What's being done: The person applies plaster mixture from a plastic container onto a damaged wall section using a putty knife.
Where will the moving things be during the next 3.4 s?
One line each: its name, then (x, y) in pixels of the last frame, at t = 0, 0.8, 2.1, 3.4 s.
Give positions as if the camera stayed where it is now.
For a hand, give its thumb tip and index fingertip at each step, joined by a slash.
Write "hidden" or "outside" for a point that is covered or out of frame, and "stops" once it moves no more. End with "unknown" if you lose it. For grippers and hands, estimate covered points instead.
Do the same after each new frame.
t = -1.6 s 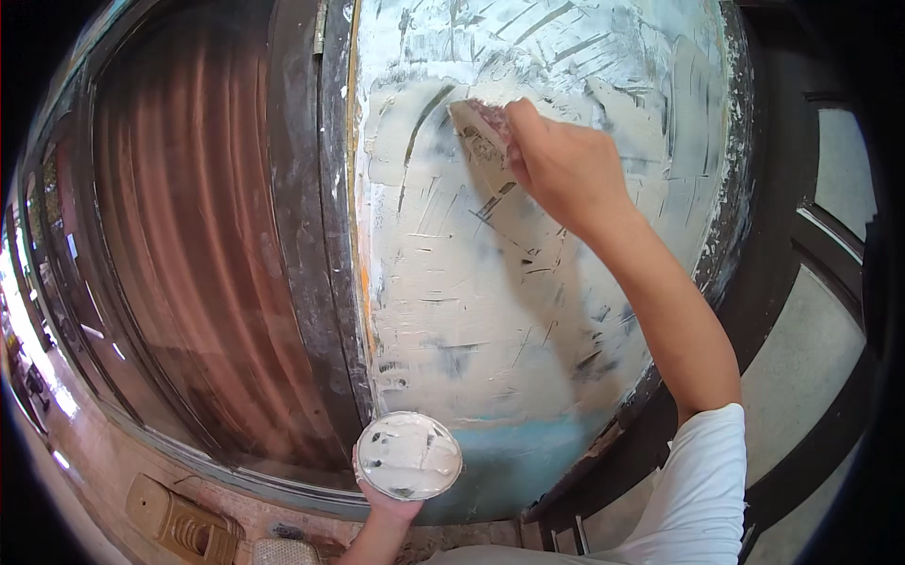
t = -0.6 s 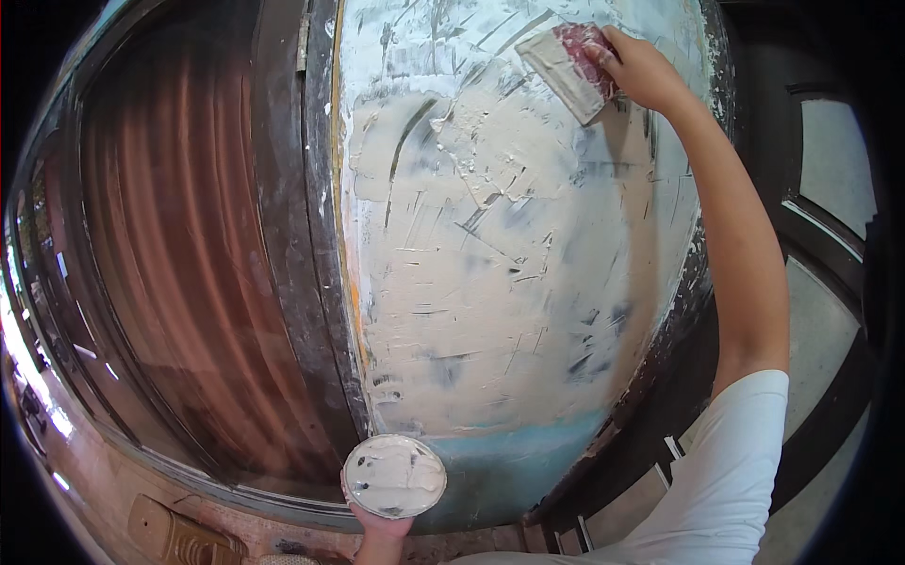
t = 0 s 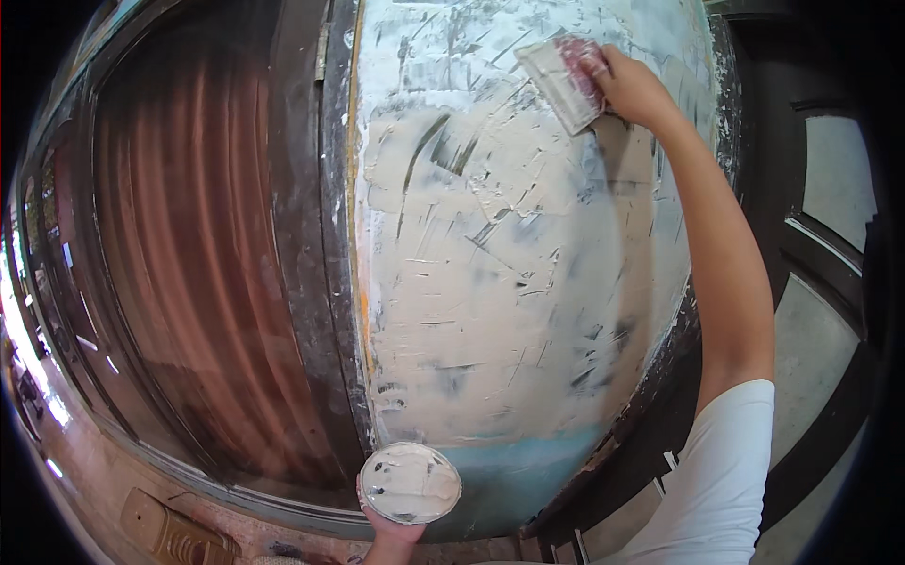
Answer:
red putty knife: (564, 81) (544, 62) outside (480, 517)
round plastic plaster container: (409, 483) (375, 496) outside (419, 554)
left hand: (359, 475)/(393, 452) (329, 487)/(361, 465) outside/(462, 550) (375, 544)/(409, 524)
right hand: (581, 59)/(594, 56) (560, 50)/(588, 54) (495, 561)/(492, 540) (504, 530)/(496, 518)

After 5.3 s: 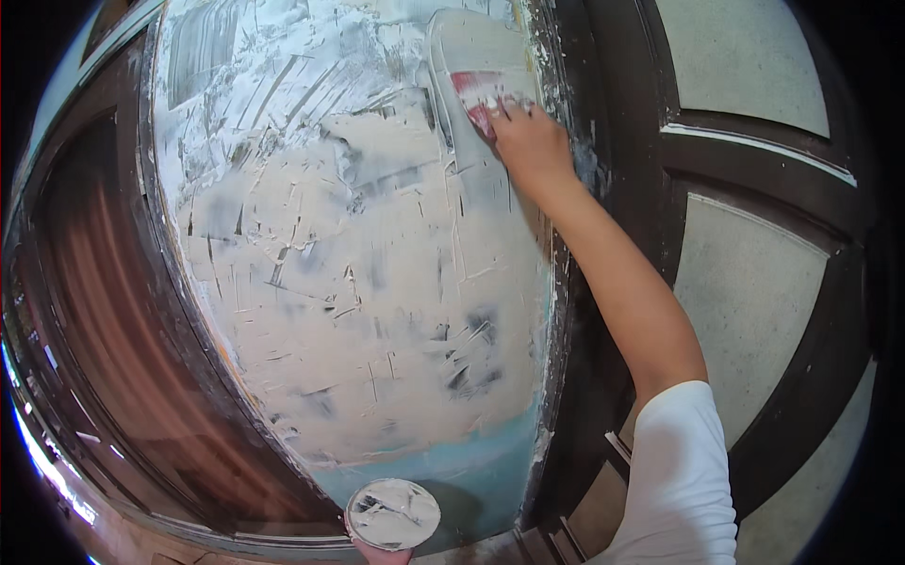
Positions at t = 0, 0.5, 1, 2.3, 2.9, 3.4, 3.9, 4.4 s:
red putty knife: (488, 96) (514, 291) (489, 430) (486, 471) (460, 490) (451, 502) (436, 497) (511, 212)
round plastic plaster container: (393, 514) (391, 528) (388, 523) (393, 517) (409, 523) (396, 525) (407, 522) (418, 503)
left hand: (389, 524)/(383, 499) (347, 522)/(374, 503) (340, 516)/(366, 494) (346, 513)/(372, 488) (355, 516)/(393, 489) (355, 509)/(383, 492) (362, 504)/(390, 486) (370, 490)/(402, 470)
right hand: (503, 126)/(496, 109) (524, 326)/(520, 309) (513, 441)/(507, 427) (510, 453)/(499, 428) (478, 475)/(469, 451) (496, 497)/(466, 486) (482, 494)/(463, 486) (553, 241)/(549, 220)

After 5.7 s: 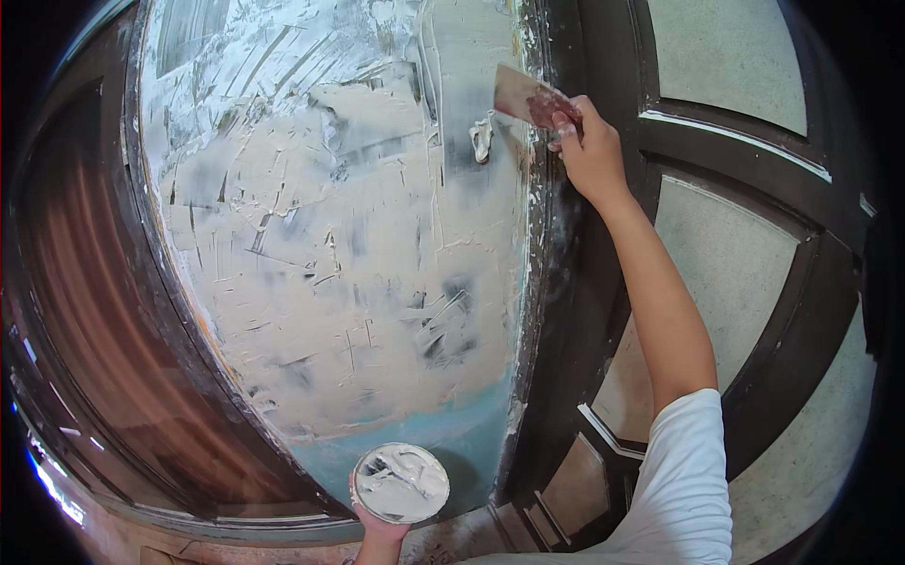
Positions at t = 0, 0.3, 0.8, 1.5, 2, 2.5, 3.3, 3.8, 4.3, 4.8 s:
red putty knife: (534, 100) (486, 166) (472, 118) (470, 30) (464, 82) (497, 20) outside outside outside outside
round plastic plaster container: (400, 483) (408, 480) (416, 470) (406, 456) (418, 451) (429, 445) (406, 448) (408, 458) hidden hidden
left hand: (352, 474)/(383, 454) (361, 469)/(392, 449) (367, 466)/(396, 444) (356, 450)/(387, 426) unknown
right hand: (559, 124)/(561, 116) (525, 160)/(523, 146) (483, 103)/(480, 85) (500, 21)/outside (481, 66)/(481, 50) outside outside outside outside outside

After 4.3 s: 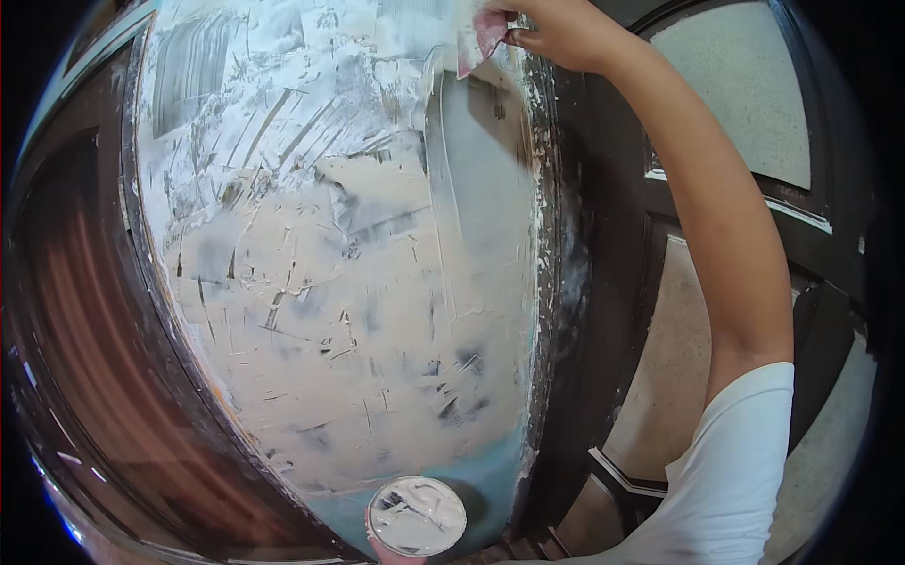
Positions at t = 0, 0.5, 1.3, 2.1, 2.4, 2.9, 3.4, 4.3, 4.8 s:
red putty knife: (482, 38) (500, 37) (476, 114) (489, 462) (494, 485) (508, 491) (488, 452) (456, 63) (441, 113)
round plastic plaster container: hidden hidden hidden hidden (415, 564) (426, 562) (429, 558) (429, 502) (412, 502)
right hand: (512, 30)/(498, 12) (518, 28)/(530, 19) (491, 158)/(486, 140) (490, 485)/(489, 479) (504, 500)/(501, 494) (523, 485)/(515, 479) (502, 449)/(505, 442) (462, 36)/(479, 25) unknown

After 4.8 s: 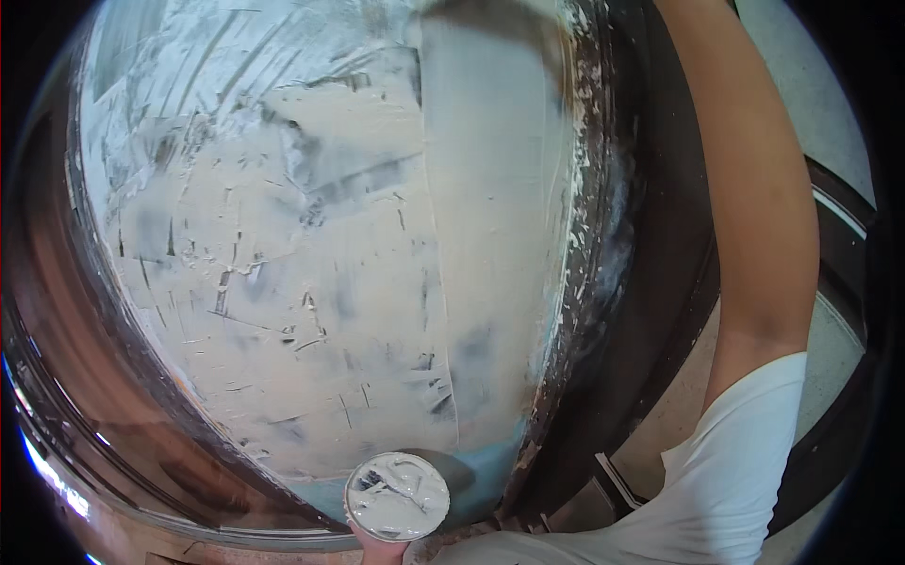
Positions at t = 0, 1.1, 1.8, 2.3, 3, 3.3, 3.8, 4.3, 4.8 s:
red putty knife: (448, 39) (358, 330) (449, 505) outside outside outside outside outside outside
round plastic plaster container: (397, 497) (355, 529) outside outside outside outside outside outside outside
left hand: (348, 497)/(375, 474) (309, 525)/(333, 503) outside/(383, 547) outside outside outside outside outside (281, 559)/(310, 550)

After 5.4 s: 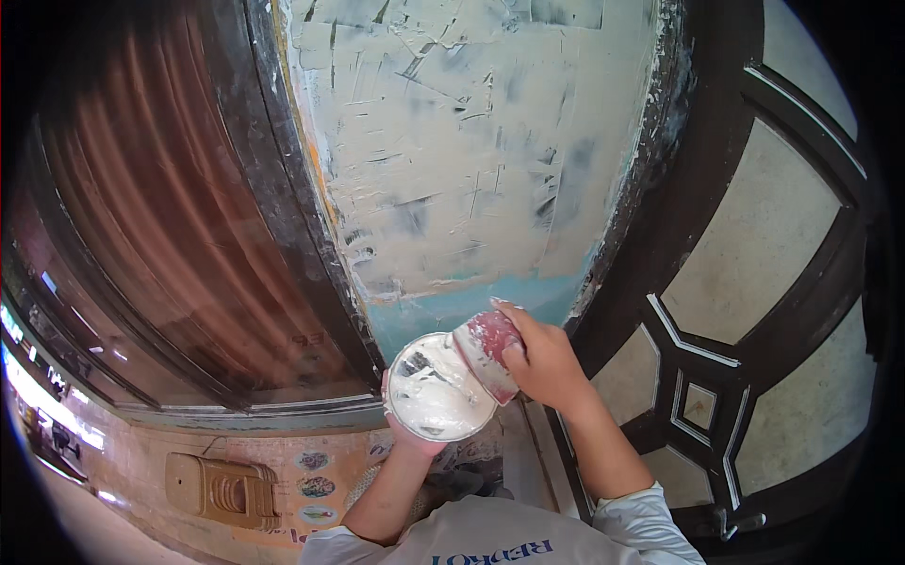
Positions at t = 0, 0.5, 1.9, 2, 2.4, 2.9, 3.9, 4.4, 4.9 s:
red putty knife: (489, 352) (466, 353) (529, 152) (513, 83) (465, 87) (448, 54) (560, 88) (513, 95) (572, 56)
round plastic plaster container: (440, 387) (448, 375) (394, 365) (386, 369) (353, 383) (359, 382) (381, 388) (403, 381) (406, 389)
left hand: (386, 371)/(427, 346) (402, 357)/(441, 330) (351, 355)/(382, 331) unknown
right hand: (514, 345)/(501, 306) (492, 345)/(472, 310) (541, 176)/(544, 155) (528, 129)/(528, 99) (476, 125)/(463, 105) (476, 46)/(486, 45) (578, 96)/(576, 96) (536, 94)/(539, 95) (588, 70)/(580, 74)

